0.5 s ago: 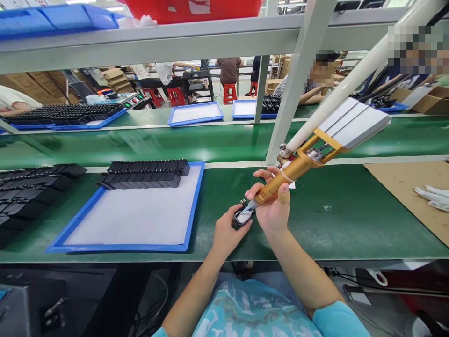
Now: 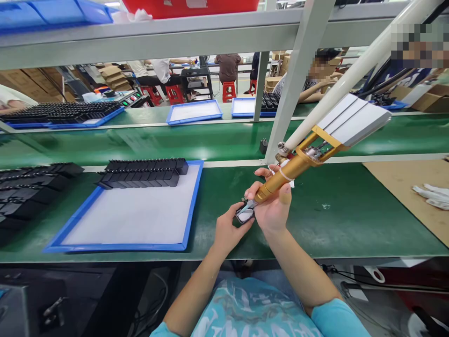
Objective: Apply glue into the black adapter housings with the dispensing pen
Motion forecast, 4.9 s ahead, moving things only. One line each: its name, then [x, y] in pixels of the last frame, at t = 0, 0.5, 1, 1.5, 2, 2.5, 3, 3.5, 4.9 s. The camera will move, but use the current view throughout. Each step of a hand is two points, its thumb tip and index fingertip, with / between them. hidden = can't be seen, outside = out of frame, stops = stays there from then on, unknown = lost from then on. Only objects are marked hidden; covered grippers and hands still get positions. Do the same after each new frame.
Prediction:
gold glue dispensing pen: [291, 170] [291, 163] [300, 162] [301, 163] [300, 162] [300, 161] [299, 164] [301, 161] [301, 161]
black adapter housing: [244, 213] [234, 212] [239, 211] [242, 213] [233, 217] [219, 220] [177, 177] hidden [192, 173]
black adapter housing: [263, 146] [263, 146] [263, 146] [263, 146] [263, 146] [263, 146] [263, 146] [206, 136] [240, 216]
left hand: [251, 219]/[245, 205] [237, 212]/[237, 203] [242, 213]/[242, 208] [244, 218]/[245, 210] [226, 204]/[234, 202] [213, 211]/[221, 205] [188, 175]/[184, 171] [207, 149]/[194, 140] [229, 220]/[228, 211]
right hand: [287, 182]/[270, 170] [294, 172]/[279, 160] [299, 171]/[289, 160] [299, 172]/[290, 161] [299, 170]/[293, 161] [300, 170]/[294, 158] [297, 170]/[294, 157] [296, 171]/[292, 160] [293, 173]/[289, 165]

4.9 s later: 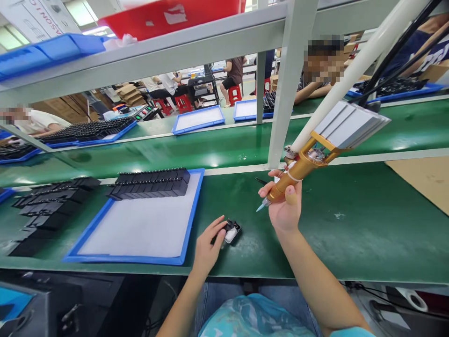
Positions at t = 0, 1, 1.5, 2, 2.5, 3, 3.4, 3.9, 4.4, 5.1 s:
gold glue dispensing pen: [297, 171] [293, 182] [295, 182] [294, 182] [293, 181] [294, 177] stops
black adapter housing: [232, 233] [242, 224] [250, 221] [254, 220] [237, 225] [240, 223] [244, 221] [252, 223] stops
left hand: [227, 233]/[228, 222] [247, 230]/[244, 217] [257, 228]/[252, 212] [260, 226]/[253, 207] [242, 230]/[240, 213] [246, 226]/[247, 213] [246, 223]/[249, 211] [245, 227]/[253, 214] [246, 228]/[249, 223] [247, 227]/[249, 222]
right hand: [288, 186]/[284, 175] [284, 195]/[276, 177] [285, 197]/[275, 181] [284, 199]/[273, 180] [286, 196]/[278, 178] [287, 193]/[279, 176] [285, 194]/[279, 178] [286, 192]/[280, 179] stops

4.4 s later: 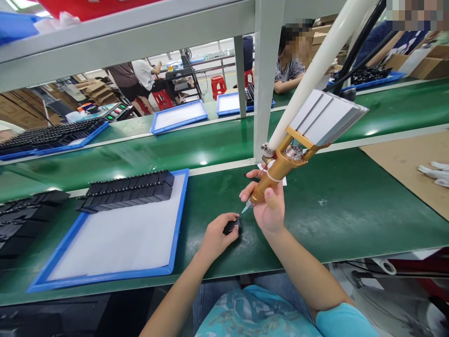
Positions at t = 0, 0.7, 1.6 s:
black adapter housing: [232, 226] [233, 226] [214, 240]
left hand: [235, 226]/[238, 220] [236, 225]/[238, 220] [205, 229]/[217, 221]
right hand: [266, 187]/[262, 173] [266, 187]/[264, 172] [269, 180]/[272, 166]

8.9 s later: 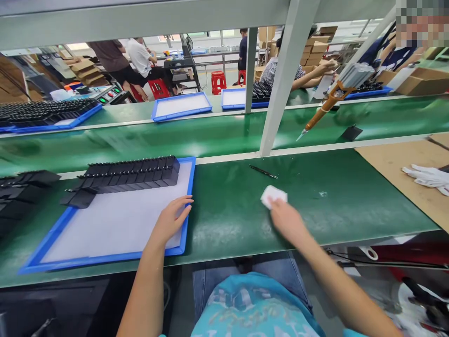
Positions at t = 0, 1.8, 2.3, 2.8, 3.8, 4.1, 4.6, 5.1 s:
gold glue dispensing pen: [323, 110] [323, 110] [323, 110] [323, 110] [323, 110] [323, 110] [323, 110] [321, 127]
black adapter housing: [351, 134] [351, 134] [351, 134] [346, 142] [340, 150] [301, 197] [261, 202] [250, 199]
white paper sheet: [274, 197] [233, 209] [219, 195] stops
left hand: [190, 207]/[194, 203] [197, 209]/[200, 201] [204, 206]/[212, 194] [234, 170]/[234, 163] [241, 180]/[236, 167] [235, 198]/[234, 172] [268, 216]/[256, 183] [256, 204]/[259, 192]
right hand: [271, 215]/[264, 210] [234, 226]/[224, 199] unknown

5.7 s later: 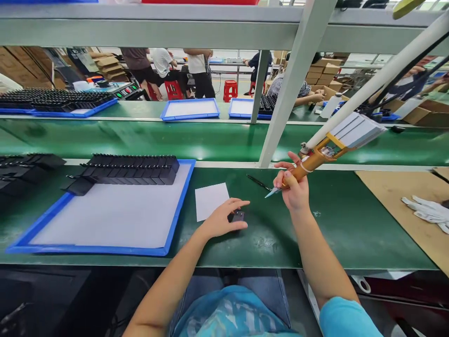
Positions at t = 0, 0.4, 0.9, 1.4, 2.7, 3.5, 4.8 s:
gold glue dispensing pen: [307, 166] [306, 168] [306, 170] [300, 186] [288, 195] [285, 187] [302, 164]
black adapter housing: [236, 216] [238, 222] [238, 227] [235, 226] [236, 229] [229, 228] [229, 229]
left hand: [248, 226]/[250, 206] [239, 230]/[237, 206] [233, 221]/[235, 216] [239, 233]/[234, 222] [239, 236]/[235, 222] [230, 235]/[231, 219] [234, 231]/[237, 223]
right hand: [285, 172]/[289, 156] [288, 170]/[293, 155] [286, 174]/[288, 157] [285, 192]/[277, 176] [280, 202]/[265, 182] [302, 195]/[272, 175] [304, 172]/[292, 161]

